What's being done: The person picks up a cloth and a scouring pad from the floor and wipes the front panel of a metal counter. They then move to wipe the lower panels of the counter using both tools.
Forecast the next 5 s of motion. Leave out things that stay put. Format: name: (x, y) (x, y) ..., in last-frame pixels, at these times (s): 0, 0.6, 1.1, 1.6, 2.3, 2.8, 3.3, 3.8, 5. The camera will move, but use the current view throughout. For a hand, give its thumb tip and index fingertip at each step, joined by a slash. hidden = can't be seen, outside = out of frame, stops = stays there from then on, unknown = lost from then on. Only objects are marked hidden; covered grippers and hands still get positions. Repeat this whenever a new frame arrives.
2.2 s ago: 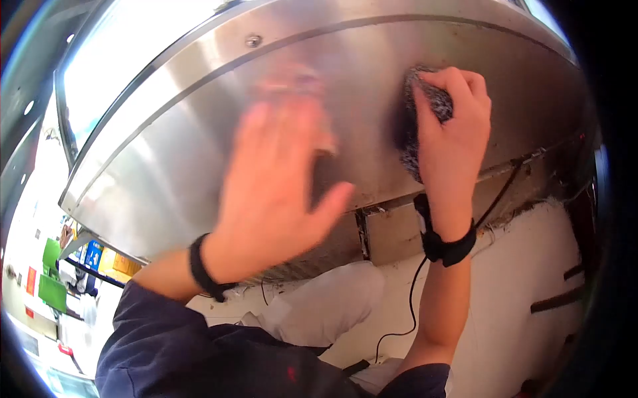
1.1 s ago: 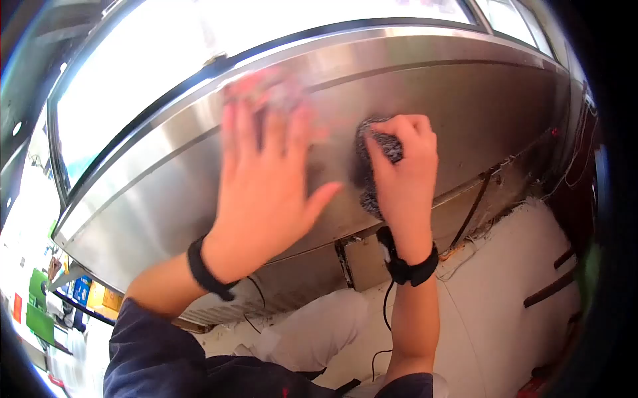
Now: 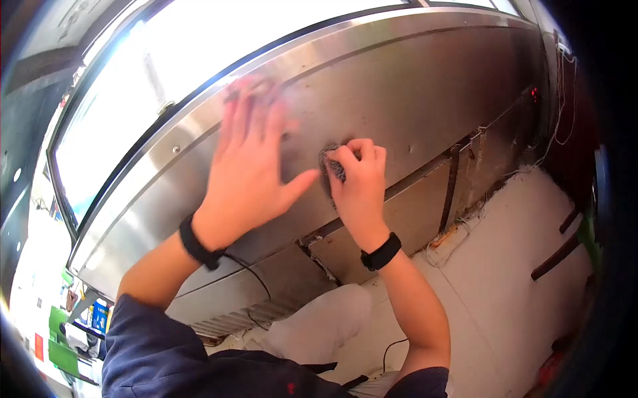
pink and beige cloth: (257, 99) (221, 127) (233, 134) (269, 169) (219, 231) (294, 232) (269, 244) (256, 250) (258, 245)
steel wool scouring pad: (334, 167) (340, 173) (341, 175) (343, 179) (347, 185) (345, 182) (299, 241) (316, 232) (288, 233)
left hand: (305, 172)/(279, 94) (262, 183)/(226, 121) (274, 194)/(249, 134) (294, 226)/(284, 179) (255, 260)/(225, 224) (316, 270)/(307, 239) (297, 285)/(280, 252) (290, 286)/(264, 250) (288, 281)/(266, 247)
right hand: (332, 168)/(333, 158) (342, 178)/(342, 171) (340, 177)/(340, 170) (339, 175)/(339, 164) (339, 164)/(343, 158) (335, 164)/(339, 157) (304, 245)/(298, 239) (305, 233)/(302, 226) (294, 237)/(287, 228)

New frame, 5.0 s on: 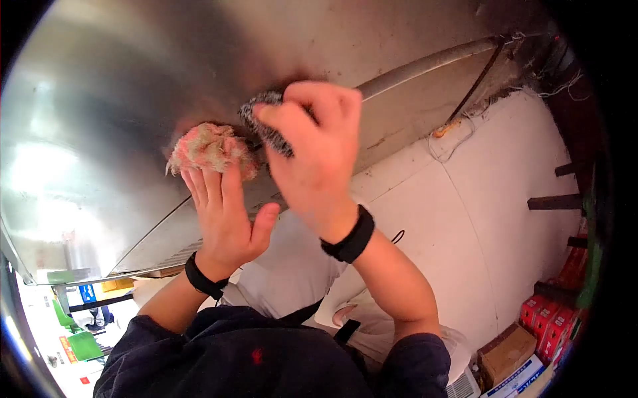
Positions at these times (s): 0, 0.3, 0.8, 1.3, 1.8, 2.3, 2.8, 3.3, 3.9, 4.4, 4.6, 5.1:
pink and beige cloth: (211, 151) (209, 140) (229, 130) (237, 119) (242, 116) (235, 131) (204, 114) (240, 109) (219, 101) (227, 88) (229, 89) (232, 98)
steel wool scouring pad: (267, 121) (258, 117) (380, 43) (306, 51) (405, 18) outside outside hidden outside outside hidden hidden
left hand: (275, 205)/(227, 152) (279, 202)/(232, 144) (292, 197)/(251, 137) (293, 183)/(255, 119) (303, 183)/(266, 125) (294, 191)/(259, 142) (277, 183)/(233, 115) (301, 187)/(272, 119) (286, 177)/(242, 105) (293, 170)/(254, 91) (301, 161)/(268, 92) (301, 177)/(256, 110)
right hand: (279, 126)/(267, 112) (275, 118)/(265, 102) (369, 30)/(380, 15) (305, 58)/(300, 45) (398, 2)/outside outside unknown

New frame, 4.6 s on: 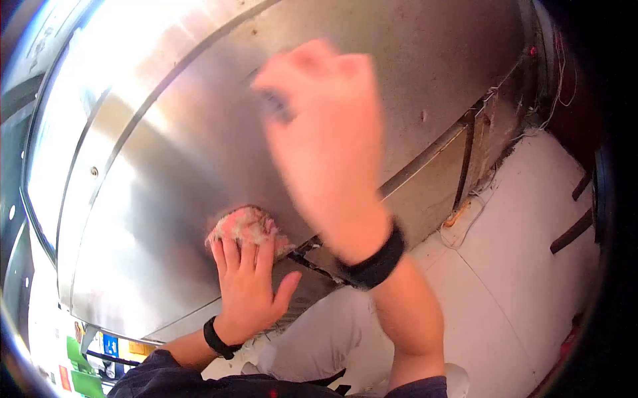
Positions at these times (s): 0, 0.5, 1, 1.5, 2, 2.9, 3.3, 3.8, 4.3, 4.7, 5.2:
pink and beige cloth: (246, 229) (249, 233) (248, 234) (251, 235) (304, 223) (214, 246) (212, 244) (215, 242) (223, 245) (223, 243) (250, 222)
steel wool scouring pad: (274, 102) (353, 72) (283, 142) (360, 149) (345, 168) (301, 196) (264, 230) (276, 219) (368, 178) (376, 167) (308, 179)
left hand: (294, 274)/(269, 232) (295, 284)/(264, 242) (296, 283)/(265, 242) (298, 280)/(270, 241) (329, 280)/(322, 233) (251, 290)/(226, 254) (249, 287)/(224, 252) (256, 286)/(231, 248) (262, 286)/(233, 247) (265, 289)/(234, 247) (297, 274)/(271, 225)
right hand: (274, 90)/(276, 81) (325, 12)/(333, 8) (279, 114)/(278, 108) (358, 113)/(366, 105) (381, 132)/(387, 128) (281, 207)/(291, 188) (265, 240)/(259, 225) (266, 254)/(263, 238) (352, 177)/(373, 158) (362, 165)/(372, 149) (296, 202)/(285, 196)

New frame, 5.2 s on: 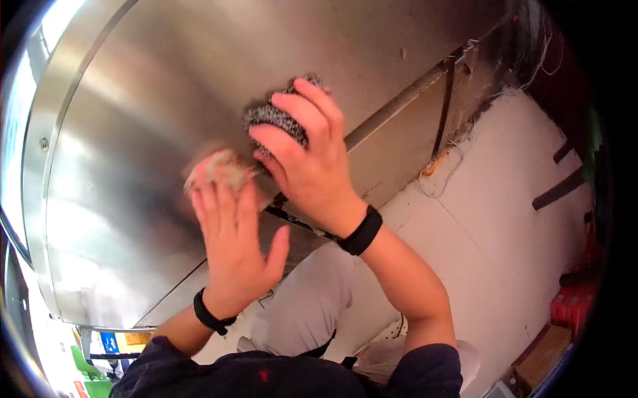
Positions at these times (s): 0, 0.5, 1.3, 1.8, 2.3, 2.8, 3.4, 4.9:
pink and beige cloth: (219, 174) (254, 127) (257, 180) (198, 128) (282, 127) (163, 51) (210, 19) (215, 223)
steel wool scouring pad: (279, 117) (307, 82) (277, 109) (332, 64) (342, 96) (349, 97) (346, 96) (347, 68)
left hand: (277, 227)/(242, 174) (298, 205)/(275, 143) (302, 234)/(273, 186) (260, 187)/(216, 133) (305, 203)/(292, 139) (257, 128)/(189, 53) (291, 102)/(239, 17) (253, 261)/(232, 225)
right hand: (267, 145)/(255, 138) (301, 80)/(295, 52) (275, 107)/(275, 70) (306, 67)/(317, 44) (326, 100)/(344, 78) (331, 98)/(351, 76) (327, 98)/(347, 77) (356, 46)/(380, 13)

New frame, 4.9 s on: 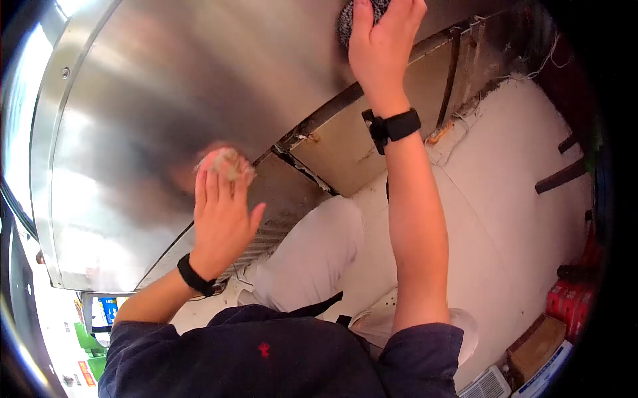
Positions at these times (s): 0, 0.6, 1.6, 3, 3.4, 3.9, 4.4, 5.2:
pink and beige cloth: (224, 165) (247, 155) (323, 43) (370, 125) (348, 132) (364, 162) (371, 162) (382, 162)
steel wool scouring pad: (359, 18) (362, 21) (376, 15) (381, 21) (394, 39) outside outside outside
left hand: (260, 205)/(241, 166) (284, 199)/(267, 159) (351, 122)/(334, 60) (373, 153)/(376, 106) (320, 136)/(326, 99) (360, 173)/(360, 154) (368, 173)/(369, 155) (376, 170)/(379, 155)
right hand: (368, 0)/outside (369, 4)/outside (363, 12)/outside (369, 20)/outside (381, 49)/(396, 13) outside outside outside

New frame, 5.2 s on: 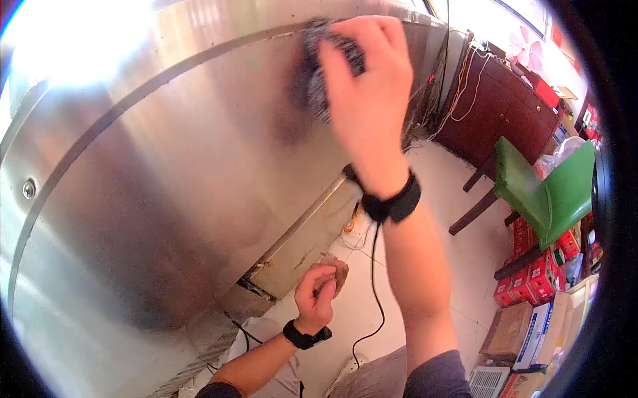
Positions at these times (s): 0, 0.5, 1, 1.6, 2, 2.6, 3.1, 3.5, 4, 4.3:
pink and beige cloth: (333, 273) (335, 272) (336, 272) (345, 262) (353, 265) (326, 261) (303, 266) (282, 266) (287, 199) (234, 217)
steel wool scouring pad: (329, 70) (271, 85) (353, 76) (355, 75) (332, 74) (316, 127) (327, 138) (334, 147) (313, 176) (310, 194)
left hand: (328, 280)/(330, 268) (330, 276)/(331, 262) (331, 278)/(332, 266) (337, 265)/(339, 253) (348, 262)/(351, 251) (326, 272)/(327, 257) (304, 281)/(296, 265) (300, 300)/(273, 267) (320, 235)/(274, 168) (261, 252)/(247, 185)
right hand: (325, 55)/(328, 43) (270, 77)/(265, 66) (350, 68)/(356, 53) (356, 53)/(363, 46) (345, 57)/(346, 46) (336, 103)/(341, 93) (335, 124)/(337, 106) (338, 132)/(340, 122) (317, 176)/(320, 165) (308, 198)/(311, 192)

